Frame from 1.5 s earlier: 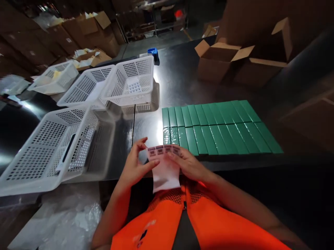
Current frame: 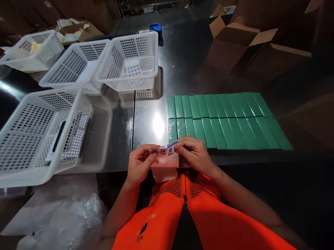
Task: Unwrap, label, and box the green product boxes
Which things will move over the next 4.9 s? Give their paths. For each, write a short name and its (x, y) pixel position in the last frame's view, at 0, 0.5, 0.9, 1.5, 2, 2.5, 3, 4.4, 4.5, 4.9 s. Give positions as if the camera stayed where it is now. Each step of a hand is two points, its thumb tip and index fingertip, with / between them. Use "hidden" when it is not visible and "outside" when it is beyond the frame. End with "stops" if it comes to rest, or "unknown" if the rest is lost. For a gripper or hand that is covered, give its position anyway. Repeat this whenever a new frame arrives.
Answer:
short label backing sheet: (164, 160) (159, 159) (158, 163) (163, 155) (164, 157) (165, 155) (168, 156) (168, 160) (170, 161) (165, 167)
QR label sticker: (172, 147) (175, 125) (172, 129) stops
QR label sticker: hidden hidden hidden (163, 124) (169, 102) stops
QR label sticker: hidden hidden hidden hidden hidden hidden (167, 145) (175, 104) stops
left hand: (157, 151)/(157, 146) (151, 149)/(150, 149) (149, 156)/(149, 155) (156, 145)/(156, 145) (157, 149)/(157, 148) (160, 145)/(160, 145) (166, 144)/(165, 143) (166, 148)/(167, 146) (168, 150)/(169, 146) (158, 146)/(164, 147)
right hand: (174, 146)/(173, 149) (174, 124)/(174, 116) (172, 127)/(177, 113) (168, 120)/(170, 121) (168, 100)/(176, 101) (166, 113)/(167, 105) (173, 136)/(172, 138) (164, 147)/(162, 142) (166, 145)/(166, 142) (171, 156)/(161, 151)

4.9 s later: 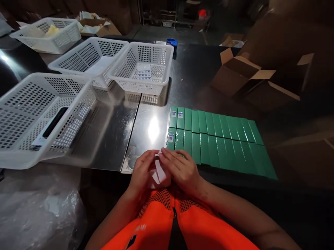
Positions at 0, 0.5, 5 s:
short label backing sheet: (160, 174) (163, 168) hidden
full sheet of QR labels: (144, 72) (144, 72) (156, 159)
left hand: (157, 151)/(161, 153) (152, 154)/(152, 161) unknown
right hand: (167, 164)/(159, 157) (178, 152)/(177, 154) (182, 154)/(189, 144)

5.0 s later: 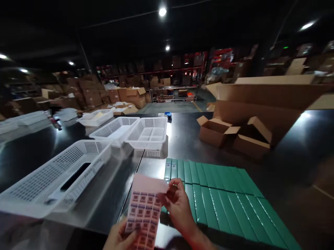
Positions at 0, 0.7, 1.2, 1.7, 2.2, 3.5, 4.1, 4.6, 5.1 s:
full sheet of QR labels: (145, 210) (142, 208) (144, 221) (155, 235) outside (156, 233) (154, 232) (160, 220) (164, 238)
QR label sticker: hidden hidden hidden (165, 227) (178, 189) stops
QR label sticker: hidden hidden hidden hidden hidden (153, 217) (151, 220) (157, 208) (186, 190)
right hand: (159, 194)/(168, 188) (153, 208)/(151, 203) (155, 222)/(153, 209) (168, 230)/(168, 233) (176, 181)/(183, 187) (176, 164)/(178, 166) (178, 164)/(181, 166) (164, 187)/(165, 183) (183, 183)/(188, 188)

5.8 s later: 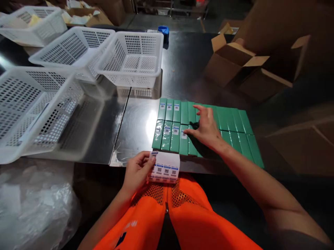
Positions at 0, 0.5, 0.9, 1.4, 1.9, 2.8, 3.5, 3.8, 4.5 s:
full sheet of QR labels: (165, 167) (160, 167) (159, 176) (161, 166) (162, 158) (170, 164) (169, 171) (172, 170) (173, 171)
QR label sticker: hidden hidden hidden hidden hidden (182, 162) (191, 135) stops
left hand: (158, 157)/(156, 159) (154, 151)/(156, 158) (148, 153)/(151, 160) (150, 153)/(152, 159) (145, 140)/(149, 145) (165, 151)/(160, 152) (165, 158)/(160, 158) (169, 157)/(165, 157) (171, 157)/(165, 157)
right hand: (181, 132)/(186, 114) (166, 161)/(163, 160) (184, 102)/(188, 105) (184, 106)/(188, 107) (172, 167)/(167, 146) (195, 163)/(191, 162) (191, 129)/(196, 134) (189, 134)/(192, 124) (197, 101)/(198, 104)

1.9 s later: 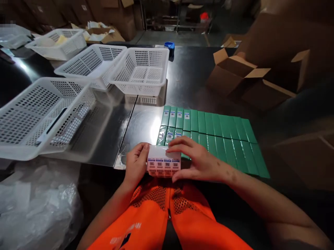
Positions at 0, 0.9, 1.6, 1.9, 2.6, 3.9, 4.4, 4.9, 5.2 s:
full sheet of QR labels: (164, 162) (172, 168) (170, 175) (174, 174) (175, 175) (179, 168) (182, 182) (174, 179) (177, 173)
QR label sticker: hidden (185, 167) (194, 141) stops
QR label sticker: hidden hidden hidden hidden hidden (175, 156) (216, 120) (202, 118) (202, 117)
left hand: (149, 143)/(153, 149) (167, 155)/(162, 156) (167, 162)/(163, 162) (171, 161)/(167, 161) (173, 161)/(168, 162) unknown
right hand: (173, 170)/(169, 149) (195, 167)/(192, 167) (193, 136)/(198, 141) (191, 140)/(195, 130) (199, 109)/(200, 112) (184, 168)/(172, 159) (216, 115)/(215, 121) (202, 114)/(206, 118) (202, 116)/(211, 104)

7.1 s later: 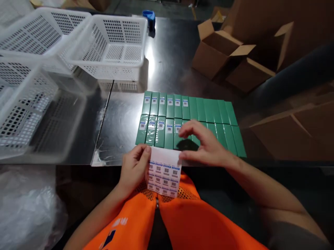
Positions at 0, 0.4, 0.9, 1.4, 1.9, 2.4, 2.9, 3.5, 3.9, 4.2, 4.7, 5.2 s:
full sheet of QR labels: (164, 172) (166, 160) (171, 162) (168, 163) (164, 164) (170, 161) (169, 164) (169, 161) (175, 157) (180, 155) (185, 162) (179, 160)
QR label sticker: hidden hidden (183, 151) (203, 122) (195, 130) stops
QR label sticker: hidden hidden hidden (177, 151) (173, 152) (177, 149) (201, 101) (193, 103) (196, 102) stops
QR label sticker: hidden hidden hidden (167, 150) (164, 151) (168, 149) (168, 151) (168, 147) (172, 144) (177, 142) (188, 153) (203, 103)
left hand: (150, 147)/(151, 156) (153, 147)/(156, 138) (166, 152)/(161, 149) (166, 153)/(158, 151) (164, 153)/(155, 152) (166, 151)/(159, 150) (167, 152)/(159, 151) (166, 149)/(159, 149) (171, 145)/(164, 146) (175, 142)/(169, 147) (179, 140)/(174, 146) (174, 143)/(169, 149)
right hand: (178, 153)/(182, 134) (176, 161)/(173, 148) (188, 152)/(185, 148) (207, 122)/(205, 123) (194, 123)/(198, 128) (184, 143)/(184, 136) (202, 100)/(203, 103) (191, 101)/(195, 102) (181, 136)/(181, 130) (188, 152)/(182, 150) (200, 149)/(196, 148) (200, 99)/(206, 102)

